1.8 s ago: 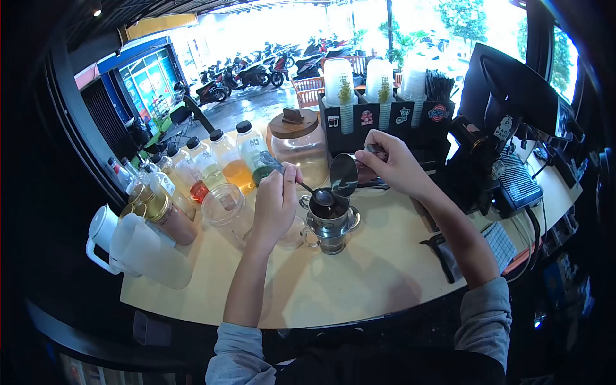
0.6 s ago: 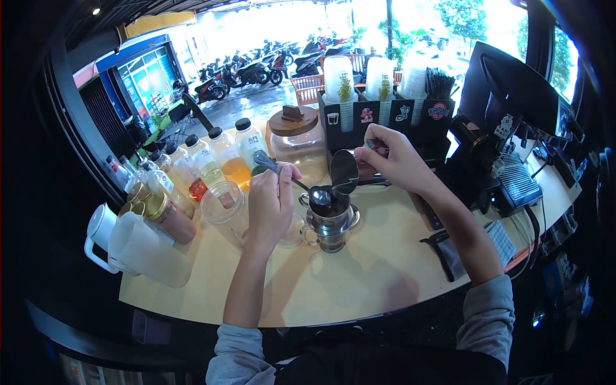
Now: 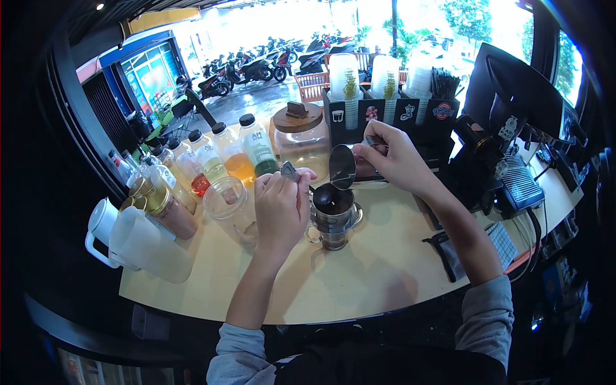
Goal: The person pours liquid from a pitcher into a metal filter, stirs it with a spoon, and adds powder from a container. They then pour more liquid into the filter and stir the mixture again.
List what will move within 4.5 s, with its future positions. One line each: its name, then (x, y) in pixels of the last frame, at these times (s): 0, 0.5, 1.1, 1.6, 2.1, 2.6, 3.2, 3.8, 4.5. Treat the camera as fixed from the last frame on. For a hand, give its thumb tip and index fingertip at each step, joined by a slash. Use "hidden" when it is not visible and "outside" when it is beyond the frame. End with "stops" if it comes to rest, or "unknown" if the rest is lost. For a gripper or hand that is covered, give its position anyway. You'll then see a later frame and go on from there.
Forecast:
small steel pitcher: (357, 166) (361, 164) (353, 167) (387, 186) (386, 211) (388, 213) (379, 220) stops
metal spoon: (305, 184) (306, 184) (309, 188) (309, 194) (314, 206) (330, 214) (362, 209) (356, 198) (359, 197)
left hand: (307, 175)/(309, 180) (305, 176)/(309, 178) (311, 181)/(311, 181) (316, 192)/(315, 189) (318, 208)/(321, 200) (325, 217)/(331, 206) (342, 220)/(326, 180) (343, 225)/(328, 180) (342, 225)/(328, 180)
right hand: (356, 149)/(375, 150) (361, 147)/(381, 146) (351, 151)/(369, 151) (397, 168)/(406, 178) (405, 196)/(409, 205) (407, 203)/(408, 210) (363, 213)/(358, 208) (363, 206)/(359, 199) (370, 198)/(366, 195)

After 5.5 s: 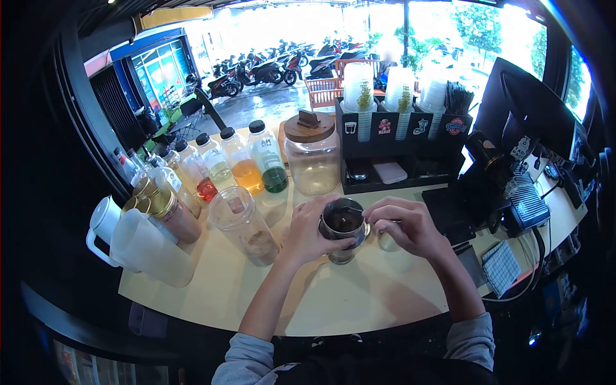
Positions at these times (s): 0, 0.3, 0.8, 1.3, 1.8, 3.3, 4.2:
metal spoon: (364, 214) (358, 230) (370, 216) (364, 214) (361, 225) (372, 215) (373, 205)
right hand: (373, 229)/(370, 222) (367, 242)/(365, 231) (371, 221)/(370, 216) (364, 221)/(365, 214) (366, 236)/(364, 225) (395, 226)/(379, 227) (395, 184)/(385, 189)

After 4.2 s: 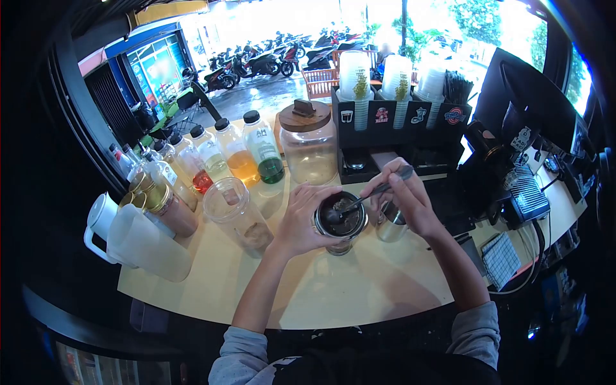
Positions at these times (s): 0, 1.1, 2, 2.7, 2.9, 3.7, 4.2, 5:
small steel pitcher: (391, 222) (391, 222) (391, 222) (391, 222) (398, 224) (399, 184) (367, 179) (367, 186)
metal spoon: (370, 194) (370, 192) (352, 203) (331, 196) (320, 184) (308, 187) stops
left hand: (342, 237)/(339, 189) (344, 236)/(341, 190) (341, 234)/(340, 185) (335, 202)/(335, 195) (327, 191)/(325, 187) (303, 181)/(303, 179) stops
right hand: (392, 172)/(382, 178) (379, 165)/(372, 178) (351, 204)/(347, 202) (401, 204)/(399, 188) (416, 221)/(415, 216) (411, 157)/(414, 166) (366, 153)/(381, 155) (366, 161)/(383, 161)

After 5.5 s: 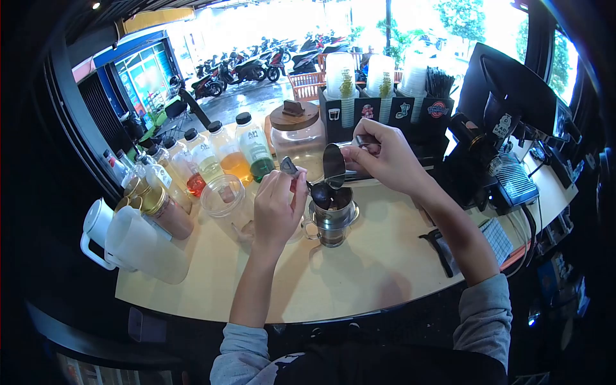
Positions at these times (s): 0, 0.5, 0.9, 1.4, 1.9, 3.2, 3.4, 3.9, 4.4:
small steel pitcher: (347, 164) (362, 160) (367, 163) (378, 171) (380, 212) stops
metal spoon: (305, 180) (304, 180) (305, 181) (307, 185) (310, 187) (353, 201) (350, 197) (358, 189) (364, 189)
left hand: (304, 176)/(302, 174) (300, 176)/(300, 171) (301, 177)/(301, 172) (304, 186)/(308, 180) (312, 190)/(314, 184) (344, 220)/(325, 178) (344, 220)/(326, 179) (339, 223)/(328, 177) (336, 222)/(331, 178)
right hand: (345, 150)/(359, 149) (358, 147)/(374, 145) (368, 146)/(383, 149) (385, 151)/(396, 158) (396, 197)/(401, 207) (360, 213)/(357, 204) (359, 212)/(355, 204) (379, 192)/(369, 194) (391, 172)/(380, 175)

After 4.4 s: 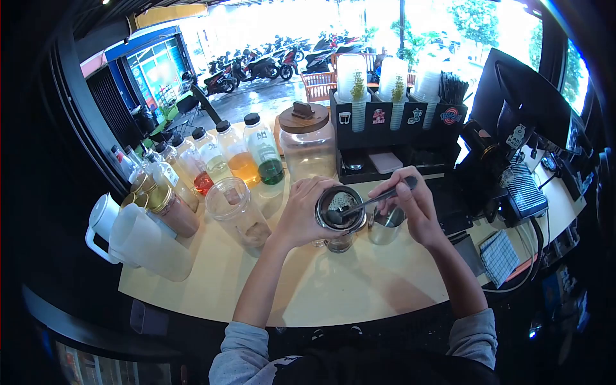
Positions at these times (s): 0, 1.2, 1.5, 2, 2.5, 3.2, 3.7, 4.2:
metal spoon: (371, 200) (379, 194) (380, 188) (372, 189) (376, 191) (371, 192) (372, 199) (373, 202)
right hand: (400, 184)/(388, 186) (407, 175)/(394, 178) (396, 162)/(387, 167) (389, 166)/(381, 172) (393, 175)/(383, 178) (388, 179)/(382, 180) (388, 185)/(382, 185) (384, 196)/(385, 194)

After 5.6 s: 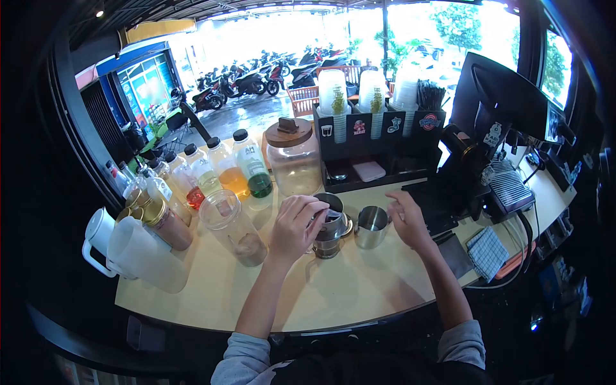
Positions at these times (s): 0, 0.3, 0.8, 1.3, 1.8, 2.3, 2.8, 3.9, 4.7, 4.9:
small steel pitcher: (372, 227) (369, 228) (366, 227) (376, 186) (347, 169) (338, 162) (328, 156) (322, 155) (323, 154) (318, 152)
metal spoon: (327, 215) (316, 214) (309, 213) (302, 201) (296, 189) (298, 182) (294, 183) (298, 182) stops
left hand: (325, 215)/(324, 208) (321, 213)/(318, 206) (313, 211)/(310, 204) (304, 202)/(300, 199) (299, 190)/(294, 189) (302, 185)/(295, 182) (295, 183)/(289, 180) (300, 184)/(294, 181) stops
right hand: (388, 209)/(387, 196) (390, 217)/(389, 217) (388, 218)/(387, 227) (390, 176)/(395, 187) (361, 161)/(374, 167) (356, 165)/(372, 170) (351, 164)/(368, 164) (345, 165)/(363, 162) stops

